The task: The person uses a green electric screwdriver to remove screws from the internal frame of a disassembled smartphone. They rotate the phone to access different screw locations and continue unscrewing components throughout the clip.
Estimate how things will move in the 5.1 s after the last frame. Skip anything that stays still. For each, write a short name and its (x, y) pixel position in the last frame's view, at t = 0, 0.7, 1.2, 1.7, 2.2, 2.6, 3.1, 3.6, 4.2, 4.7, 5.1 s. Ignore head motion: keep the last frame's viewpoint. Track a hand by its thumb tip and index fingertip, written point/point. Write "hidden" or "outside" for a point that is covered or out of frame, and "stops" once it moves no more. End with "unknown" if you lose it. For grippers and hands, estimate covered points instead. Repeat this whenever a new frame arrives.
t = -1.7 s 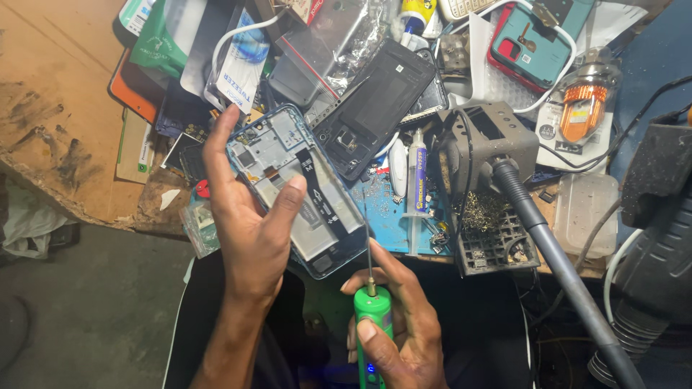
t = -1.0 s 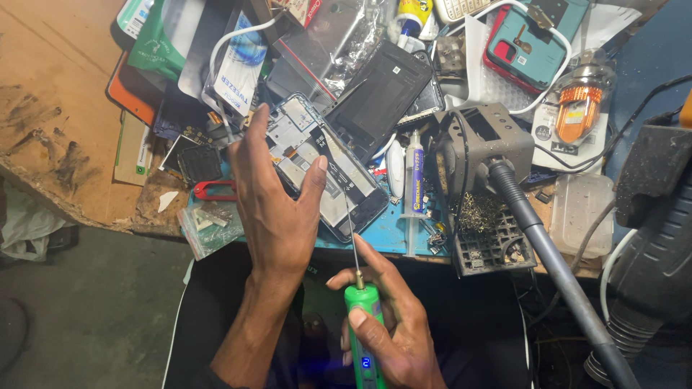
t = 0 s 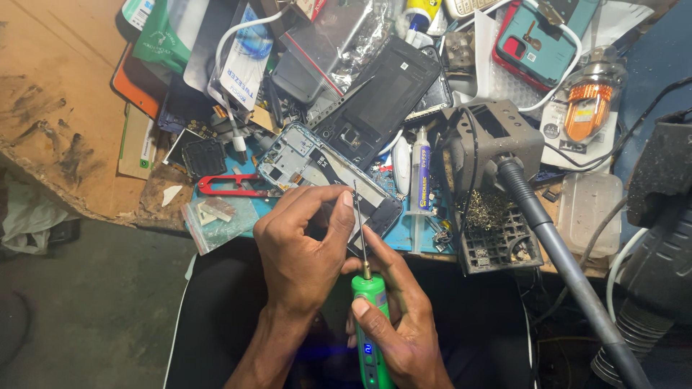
disassembled smartphone frame: (329, 182) (330, 183) (332, 179) (333, 178) (347, 175) (346, 174) (346, 174) (345, 173) (325, 148) (340, 132) (337, 133)
left hand: (351, 196)/(345, 190) (361, 188)/(353, 191) (358, 184)/(350, 187) (349, 172)/(347, 171) (321, 161)/(342, 164) (270, 145)/(279, 153) (267, 139)/(239, 112) (309, 138)/(287, 125) (261, 145)/(245, 113) (297, 172)/(281, 132) (296, 168)/(282, 123)

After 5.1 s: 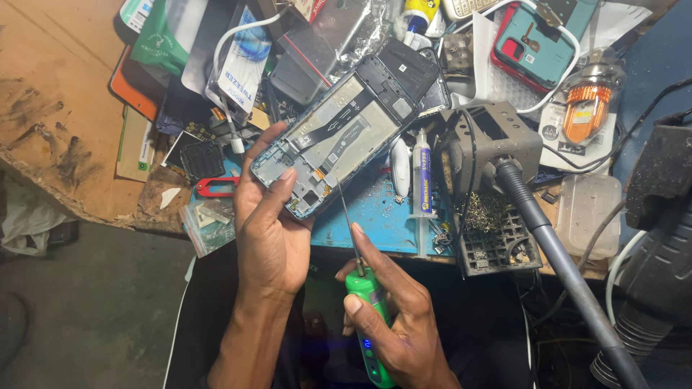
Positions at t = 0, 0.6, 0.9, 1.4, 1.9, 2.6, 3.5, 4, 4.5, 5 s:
disassembled smartphone frame: (334, 137) (324, 152) (320, 153) (320, 154) (320, 158) (341, 190) (319, 138) (314, 138) (316, 138) (320, 140)
green electric screwdriver: (368, 301) (360, 309) (367, 309) (369, 311) (366, 314) (367, 302) (379, 313) (369, 323) stops
left hand: (293, 173)/(279, 128) (241, 159)/(271, 131) (233, 158)/(266, 130) (238, 159)/(267, 133) (236, 159)/(266, 133) (270, 190)/(289, 169) (298, 173)/(284, 138) (293, 171)/(283, 138) (296, 172)/(283, 138) (300, 173)/(287, 139)
right hand: (349, 301)/(355, 229) (345, 306)/(348, 239) (353, 303)/(357, 236) (351, 309)/(356, 241) (350, 310)/(351, 244) (354, 306)/(364, 227) (366, 309)/(370, 235) (353, 315)/(355, 244) stops

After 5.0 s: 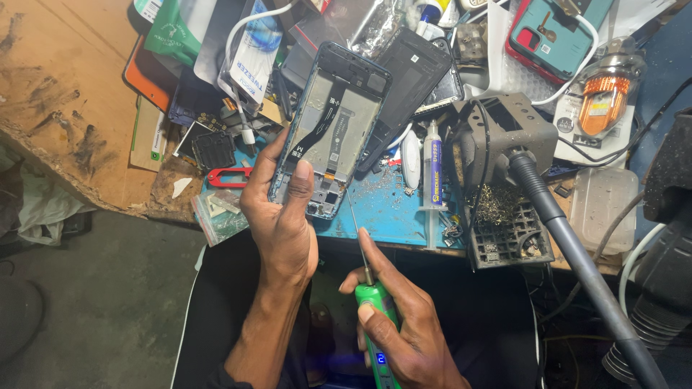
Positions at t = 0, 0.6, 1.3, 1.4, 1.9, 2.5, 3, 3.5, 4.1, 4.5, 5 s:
disassembled smartphone frame: (330, 130) (333, 130) (336, 131) (340, 134) (338, 134) (337, 132) (341, 132) (342, 134) stops
green electric screwdriver: (376, 314) (376, 315) (375, 314) (375, 313) (376, 312) (376, 312) (378, 310) (379, 309) (381, 307) (381, 306) (383, 302)
right hand: (363, 307)/(366, 236) (362, 306)/(366, 230) (361, 307)/(367, 229) (365, 306)/(370, 228) (365, 305)/(370, 227) (365, 302)/(371, 228) (367, 301)/(373, 229) (367, 298)/(373, 224) (368, 296)/(377, 219) (367, 295)/(376, 219) (371, 290)/(380, 215)

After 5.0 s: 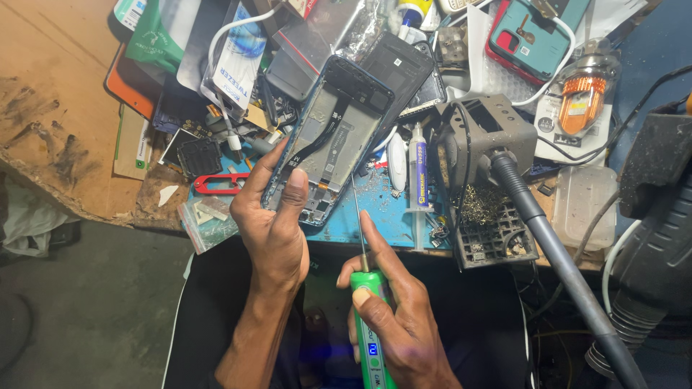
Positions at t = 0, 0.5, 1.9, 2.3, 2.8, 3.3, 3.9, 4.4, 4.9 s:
disassembled smartphone frame: (329, 140) (327, 140) (331, 142) (333, 145) (333, 145) (335, 146) (338, 147) stops
green electric screwdriver: (370, 304) (366, 305) (372, 301) (378, 295) (375, 301) (381, 292) (385, 281) (388, 275) (391, 269)
left hand: (306, 173)/(292, 141) (303, 173)/(292, 140) (306, 172)/(295, 138) (308, 174)/(301, 142) (309, 173)/(299, 143) (310, 175)/(303, 143) stops
right hand: (357, 293)/(367, 218) (354, 293)/(364, 220) (360, 288)/(373, 214) (364, 283)/(380, 209) (362, 286)/(376, 215) (369, 279)/(384, 205) (370, 267)/(390, 195) (374, 259)/(396, 188) (376, 253)/(404, 183)

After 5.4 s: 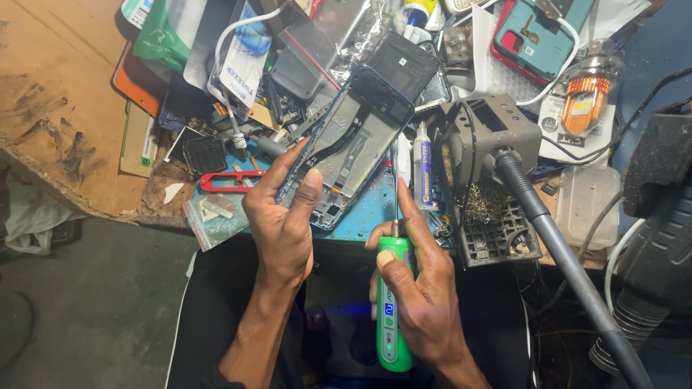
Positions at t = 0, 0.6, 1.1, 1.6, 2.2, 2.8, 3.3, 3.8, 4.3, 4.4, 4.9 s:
disassembled smartphone frame: (345, 147) (346, 146) (338, 144) (331, 140) (328, 137) (331, 137) (331, 138) (351, 144) (300, 122) stops
green electric screwdriver: (394, 269) (382, 293) (378, 303) (370, 314) (366, 321) (366, 321) (360, 323) (363, 280) (378, 291) (377, 301) (371, 308)
left hand: (321, 173)/(311, 140) (320, 172)/(310, 141) (314, 170)/(304, 136) (306, 166)/(297, 135) (302, 165)/(295, 135) (305, 165)/(297, 135) (300, 164)/(298, 134) (312, 174)/(314, 137) (302, 169)/(277, 132) (300, 164)/(285, 128) (298, 161)/(289, 132)
right hand: (379, 252)/(405, 184) (366, 284)/(381, 208) (364, 293)/(379, 218) (357, 312)/(363, 235) (354, 315)/(358, 242) (354, 317)/(359, 240) (344, 327)/(344, 246) (345, 278)/(358, 202) (362, 290)/(370, 211) (364, 303)/(364, 220) (355, 312)/(343, 231)

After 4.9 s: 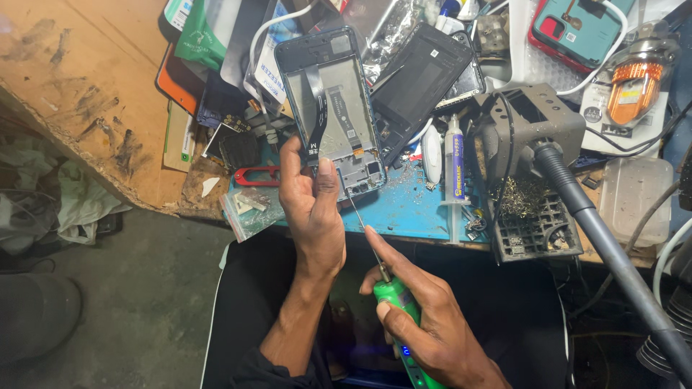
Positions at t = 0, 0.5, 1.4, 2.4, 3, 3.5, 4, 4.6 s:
disassembled smartphone frame: (330, 117) (332, 118) (327, 116) (328, 118) (332, 120) (359, 141) (365, 146) (359, 136)
left hand: (327, 158)/(318, 130) (328, 160)/(320, 135) (324, 160)/(316, 133) (324, 159)/(317, 134) (326, 159)/(319, 132) (339, 174)/(339, 147) (365, 185)/(377, 179) (364, 186)/(372, 188)
right hand: (383, 312)/(371, 229) (378, 311)/(368, 226) (384, 310)/(380, 229) (384, 314)/(377, 228) (382, 313)/(377, 229) (379, 307)/(384, 228) (379, 308)/(389, 234) (374, 304)/(384, 236)

